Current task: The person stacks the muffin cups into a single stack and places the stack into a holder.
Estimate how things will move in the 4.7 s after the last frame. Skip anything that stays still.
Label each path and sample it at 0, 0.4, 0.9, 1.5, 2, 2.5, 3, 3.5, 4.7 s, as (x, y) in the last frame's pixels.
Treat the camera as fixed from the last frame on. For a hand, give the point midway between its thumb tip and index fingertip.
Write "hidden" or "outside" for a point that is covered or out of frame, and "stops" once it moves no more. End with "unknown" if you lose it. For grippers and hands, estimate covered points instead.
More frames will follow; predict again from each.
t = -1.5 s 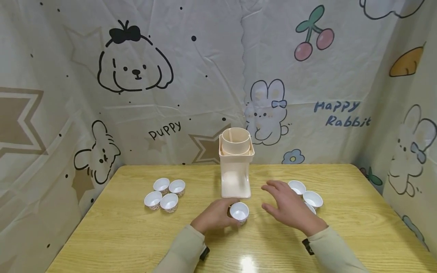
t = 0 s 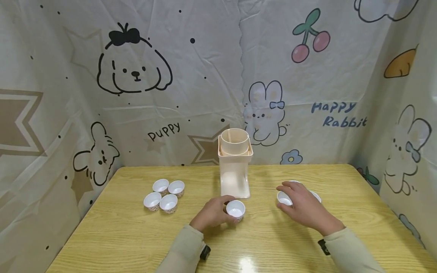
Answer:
white patterned muffin cup: (317, 197) (317, 197) (317, 197) (317, 197) (317, 197) (317, 197) (310, 199) (312, 198) (308, 180)
right hand: (275, 195) (283, 193) (300, 194) (307, 197) (311, 194) (308, 196) (307, 196) (311, 196) (305, 180)

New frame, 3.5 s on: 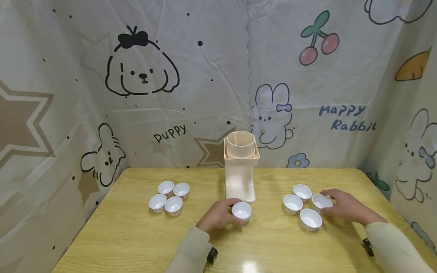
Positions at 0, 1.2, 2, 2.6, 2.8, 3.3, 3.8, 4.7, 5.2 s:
white patterned muffin cup: (322, 203) (318, 185) (295, 185) (276, 192) (266, 194) (252, 194) (251, 201) (247, 203) (246, 205)
right hand: (318, 201) (312, 184) (290, 183) (272, 187) (263, 191) (249, 191) (247, 198) (245, 201) (244, 203)

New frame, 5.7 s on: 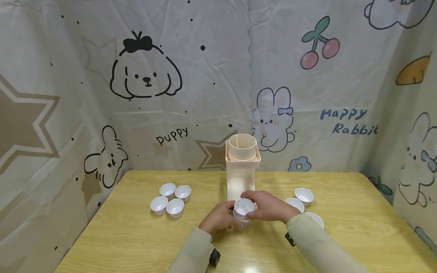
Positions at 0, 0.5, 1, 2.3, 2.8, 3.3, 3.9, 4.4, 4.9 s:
right hand: (242, 206) (242, 207) (241, 210) (299, 207) (307, 213) stops

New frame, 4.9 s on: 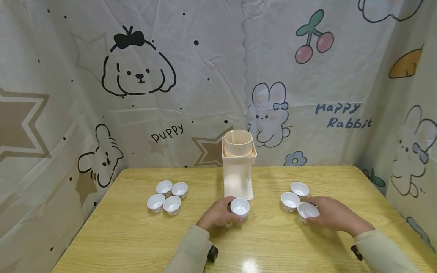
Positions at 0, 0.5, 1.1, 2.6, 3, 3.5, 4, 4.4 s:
white patterned muffin cup: (308, 212) (303, 202) (283, 193) (241, 201) (240, 202) stops
right hand: (300, 209) (296, 200) (276, 191) (238, 198) (238, 199) (238, 201) stops

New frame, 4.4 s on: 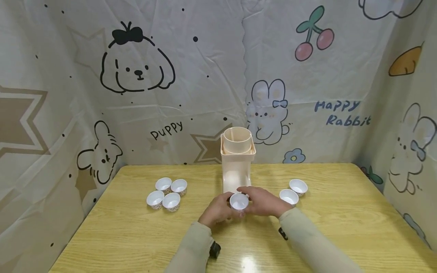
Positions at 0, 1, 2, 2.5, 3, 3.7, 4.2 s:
white patterned muffin cup: (298, 187) (298, 187) (297, 186) (298, 186) (300, 185) (286, 174) (266, 182)
right hand: (239, 200) (293, 177) (293, 185) (293, 185) (295, 183) (280, 172) (262, 179)

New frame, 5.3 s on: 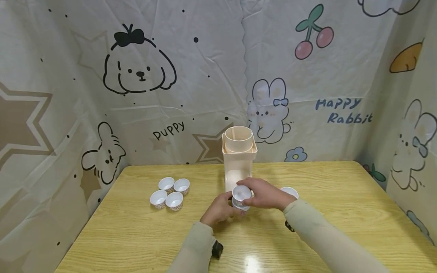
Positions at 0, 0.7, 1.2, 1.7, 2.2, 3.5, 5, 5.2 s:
white patterned muffin cup: (290, 193) (290, 193) (290, 193) (290, 193) (290, 193) (286, 198) (279, 192) (274, 191)
right hand: (239, 192) (239, 201) (239, 198) (272, 185) (282, 193) (283, 197) (275, 190) (269, 187)

